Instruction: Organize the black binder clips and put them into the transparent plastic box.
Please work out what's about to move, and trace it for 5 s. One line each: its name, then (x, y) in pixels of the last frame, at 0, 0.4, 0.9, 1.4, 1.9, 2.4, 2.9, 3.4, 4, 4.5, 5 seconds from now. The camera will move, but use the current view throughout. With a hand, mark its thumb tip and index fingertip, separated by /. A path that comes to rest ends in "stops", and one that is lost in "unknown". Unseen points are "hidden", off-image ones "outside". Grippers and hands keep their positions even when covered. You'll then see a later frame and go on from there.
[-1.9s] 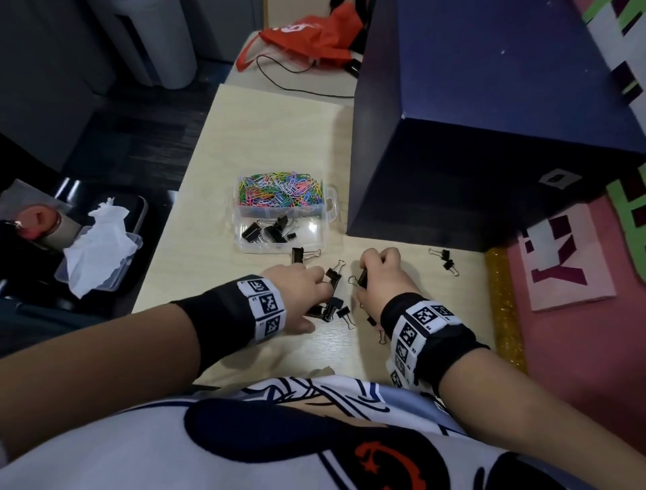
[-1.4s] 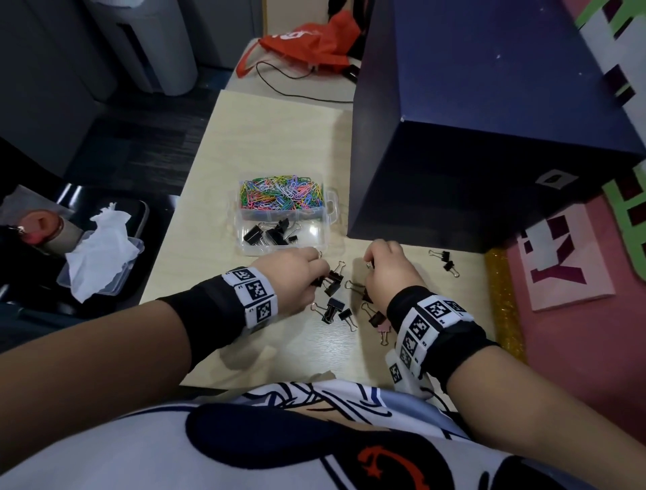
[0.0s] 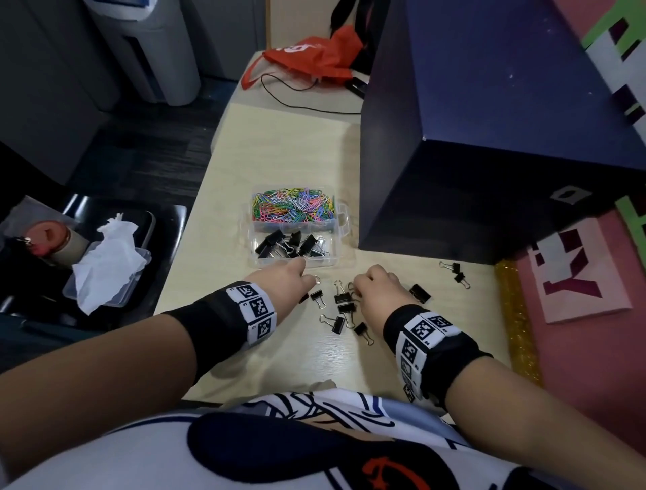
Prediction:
black binder clip: (304, 297) (297, 254) hidden hidden hidden hidden hidden hidden hidden hidden hidden
black binder clip: (317, 296) (317, 296) (317, 296) (305, 303) (262, 240) hidden hidden hidden hidden hidden hidden
black binder clip: (346, 307) (346, 307) (346, 307) (346, 307) (346, 307) (346, 307) (369, 287) (332, 237) hidden hidden hidden
black binder clip: (343, 298) (343, 298) (343, 298) (343, 298) (337, 291) (337, 279) (338, 289) (338, 289) (328, 283) (320, 279) hidden
black binder clip: hidden hidden hidden hidden hidden hidden hidden hidden (374, 311) (342, 300) (330, 290)
left hand: (284, 296)/(297, 283) (282, 251)/(300, 240) (310, 275)/(323, 266) (298, 292)/(302, 287) (276, 243)/(276, 229) (289, 262)/(291, 254) (320, 324)/(337, 313) (302, 270)/(306, 256) (319, 299)/(337, 287) (319, 283)/(326, 264) (281, 259)/(286, 248)
right hand: (375, 304)/(354, 287) (342, 276)/(347, 268) (400, 284)/(408, 262) (335, 303)/(361, 281) (338, 297)/(335, 285) (344, 278)/(338, 269) (372, 291)/(367, 283) (333, 242)/(338, 219) (359, 354)/(399, 312) (332, 319)/(342, 288) (337, 281)/(335, 278)

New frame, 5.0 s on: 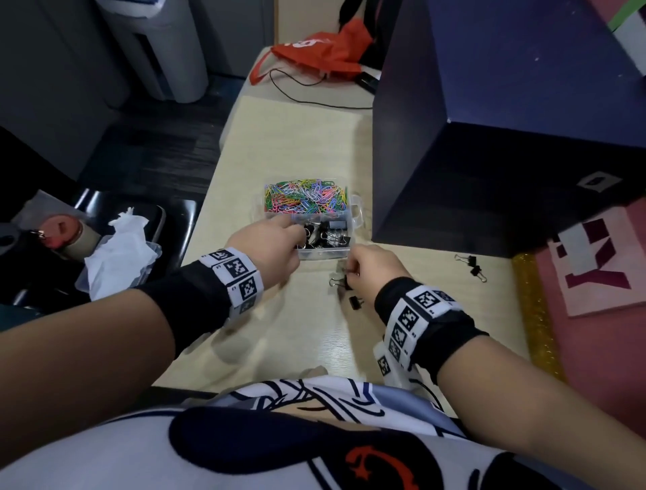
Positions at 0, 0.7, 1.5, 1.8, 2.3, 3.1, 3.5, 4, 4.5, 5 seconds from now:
transparent plastic box: (309, 217) (309, 217) (309, 217) (309, 217) (309, 217) (309, 219) (320, 249) (330, 279) (339, 281) (343, 284)
black binder clip: (471, 261) (471, 257) (373, 272) (372, 273) (385, 282) hidden hidden hidden hidden hidden
left hand: (296, 250)/(300, 239) (343, 305)/(362, 288) (328, 261)/(332, 248) (311, 244)/(315, 227) (334, 303)/(344, 298) (284, 251)/(278, 250) (305, 230)/(308, 214) (296, 246)/(279, 249) (295, 249)/(279, 259) (302, 255)/(287, 267)
right hand: (352, 273)/(349, 270) (433, 271)/(462, 254) (387, 282)/(381, 270) (391, 279)/(362, 266) (391, 285)/(384, 279) (348, 234)/(348, 228) (348, 262)/(360, 279) (383, 266)/(386, 276) (389, 260)/(389, 274) (394, 264)/(395, 279)

